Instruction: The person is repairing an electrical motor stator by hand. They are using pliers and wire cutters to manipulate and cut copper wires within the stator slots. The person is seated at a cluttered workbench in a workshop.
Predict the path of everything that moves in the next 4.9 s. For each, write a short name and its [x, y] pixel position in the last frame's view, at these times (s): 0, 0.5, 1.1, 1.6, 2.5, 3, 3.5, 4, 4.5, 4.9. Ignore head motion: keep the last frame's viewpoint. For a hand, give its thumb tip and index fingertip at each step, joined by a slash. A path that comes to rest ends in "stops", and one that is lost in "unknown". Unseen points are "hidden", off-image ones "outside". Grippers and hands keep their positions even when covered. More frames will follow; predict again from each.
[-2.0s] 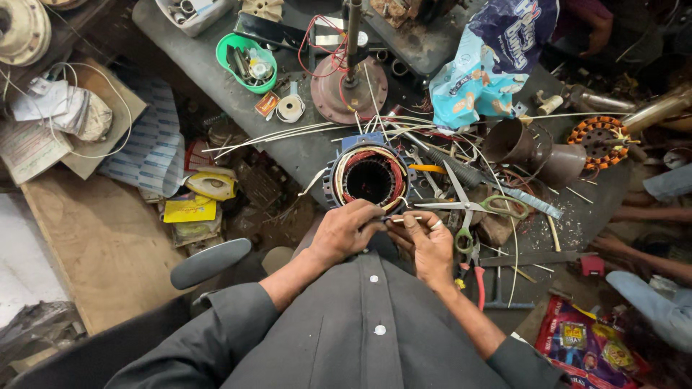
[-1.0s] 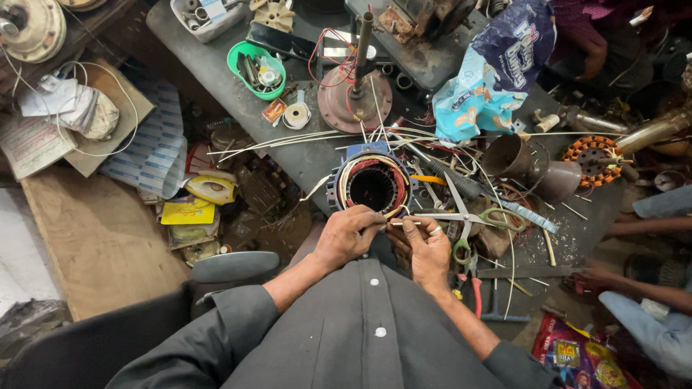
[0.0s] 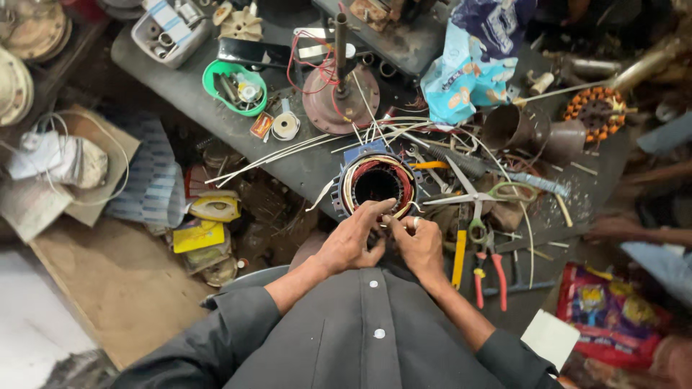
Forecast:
white-sleeved stator lead wire: [388, 219] [380, 219] [372, 209] [387, 208] [396, 222] [395, 215] [394, 212] [392, 207] stops
left hand: [382, 236]/[393, 198] [368, 218]/[380, 205] [359, 209]/[363, 201] [379, 221]/[389, 208] [393, 225]/[408, 213] [390, 217]/[405, 206] [388, 211]/[400, 207] [387, 211]/[396, 209] stops
right hand: [390, 218]/[394, 236] [390, 224]/[392, 226] [376, 208]/[379, 235] [427, 216]/[436, 211] [401, 232]/[396, 230] [401, 222]/[396, 224] [400, 219]/[395, 221] [402, 215]/[398, 200] stops

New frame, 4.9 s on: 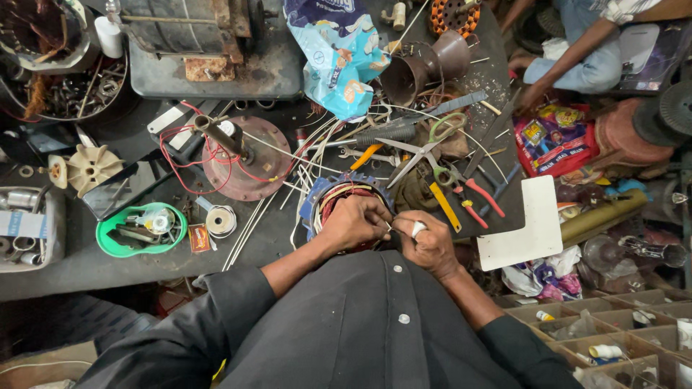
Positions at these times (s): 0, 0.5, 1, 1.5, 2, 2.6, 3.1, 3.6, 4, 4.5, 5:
red-handled pliers: [465, 187] [465, 187] [465, 187] [465, 187] [465, 187] [462, 187] [501, 219] [458, 217] [456, 216] [457, 214] [455, 229]
white-sleeved stator lead wire: [388, 227] [388, 229] [385, 229] [387, 227] [385, 226] [382, 221] [406, 221] [408, 228] [405, 227] [406, 227] [401, 219]
left hand: [383, 236]/[387, 223] [382, 235]/[386, 224] [382, 237]/[385, 224] [383, 237]/[387, 224] [379, 235]/[383, 222] [380, 226]/[377, 210] [403, 229]/[393, 207] [403, 230]/[391, 210] [401, 229]/[389, 210] [400, 228]/[388, 211] [397, 225]/[377, 210]
right hand: [401, 227]/[395, 224] [398, 231]/[396, 225] [395, 231]/[395, 226] [400, 236]/[395, 231] [397, 234]/[398, 226] [460, 210]/[468, 193] [520, 244]/[513, 227] [486, 228]/[480, 226] [486, 226]/[471, 220] [485, 226]/[474, 220] [489, 256]/[478, 244]

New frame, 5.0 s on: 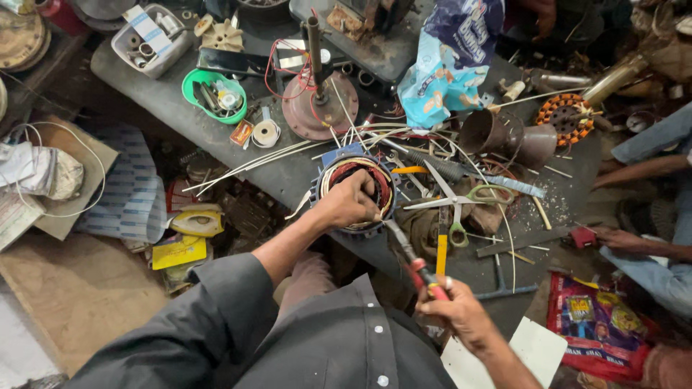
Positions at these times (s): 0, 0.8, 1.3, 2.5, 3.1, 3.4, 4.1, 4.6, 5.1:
red-handled pliers: [417, 270] [490, 228] [430, 274] [420, 272] [431, 257] [424, 265] [431, 257] [428, 258] [436, 262]
left hand: [372, 215]/[368, 195] [344, 179]/[346, 168] [378, 217]/[377, 217] [374, 224]/[375, 227] stops
right hand: [426, 303]/[425, 290] [481, 235]/[493, 239] [434, 300]/[442, 287] [436, 302]/[434, 288] [457, 286]/[446, 272] [442, 299]/[435, 286] [450, 295]/[445, 284] [450, 290]/[443, 281] [445, 300]/[445, 290]

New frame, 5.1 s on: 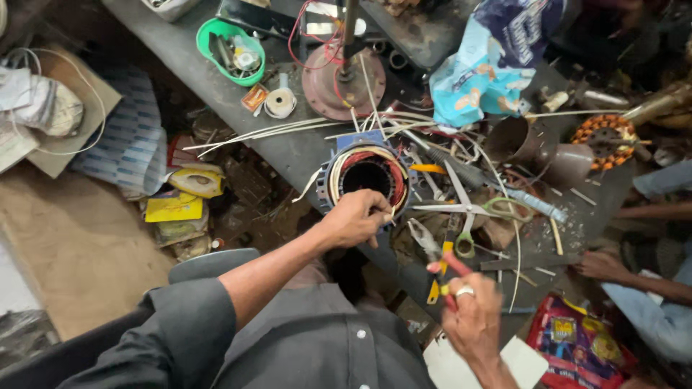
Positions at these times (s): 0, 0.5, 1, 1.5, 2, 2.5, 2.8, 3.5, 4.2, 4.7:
red-handled pliers: [443, 263] [418, 272] [435, 260] [415, 271] [436, 258] [420, 272] [443, 263] [442, 294] [426, 283] [354, 243]
right hand: [442, 301]/[444, 290] [432, 308]/[428, 291] [445, 295]/[443, 282] [428, 309]/[428, 296] [447, 294]/[443, 280] [439, 303]/[436, 290] [447, 296]/[447, 282] [440, 328]/[435, 310] [388, 293]/[410, 277] [335, 257]/[346, 251]

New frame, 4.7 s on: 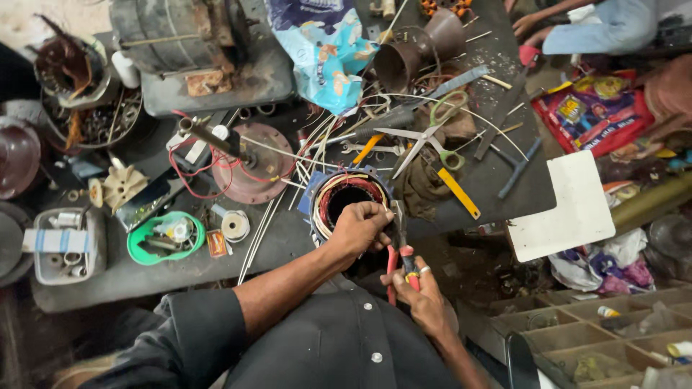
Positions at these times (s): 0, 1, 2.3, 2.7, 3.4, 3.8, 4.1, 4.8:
red-handled pliers: [400, 254] [401, 254] [445, 227] [439, 220] [473, 177] [474, 191] stops
left hand: [392, 213]/[392, 220] [389, 215]/[388, 224] [383, 220]/[382, 219] [387, 218]/[383, 214] [393, 209]/[387, 211] [392, 237]/[379, 229] [388, 229]/[384, 228] [384, 222]/[383, 221]
right hand: [399, 275]/[400, 260] [389, 274]/[403, 261] [471, 246]/[461, 239] [466, 235]/[455, 219] [485, 185]/[473, 171] [396, 212]/[381, 209] [392, 208]/[382, 209] [387, 205]/[380, 203]

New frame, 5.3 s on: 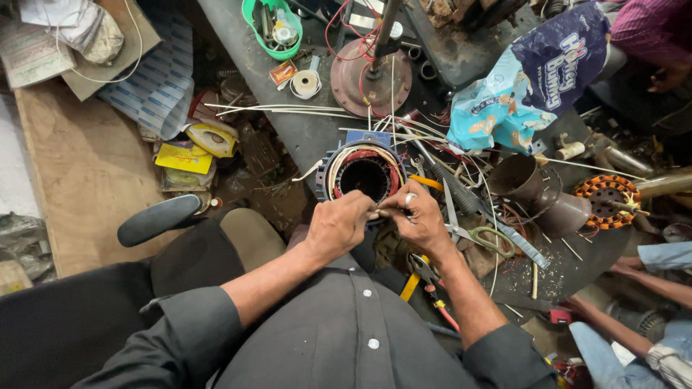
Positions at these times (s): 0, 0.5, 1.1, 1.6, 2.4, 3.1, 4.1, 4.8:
white-sleeved stator lead wire: [376, 214] [364, 213] [358, 213] [358, 214] [376, 213] [377, 214] [378, 213] [358, 214]
left hand: [370, 211]/[370, 210] [349, 217]/[352, 194] [348, 216]/[344, 209] [347, 217]/[342, 209] [367, 222]/[366, 211] [372, 212]/[374, 210] [369, 219]/[372, 206] [347, 220]/[351, 212]
right hand: [388, 211]/[384, 205] [378, 223]/[375, 202] [370, 213]/[369, 206] [370, 218]/[365, 211] [390, 217]/[385, 206] [388, 214]/[385, 206] [391, 215]/[386, 197] [368, 216]/[369, 215]

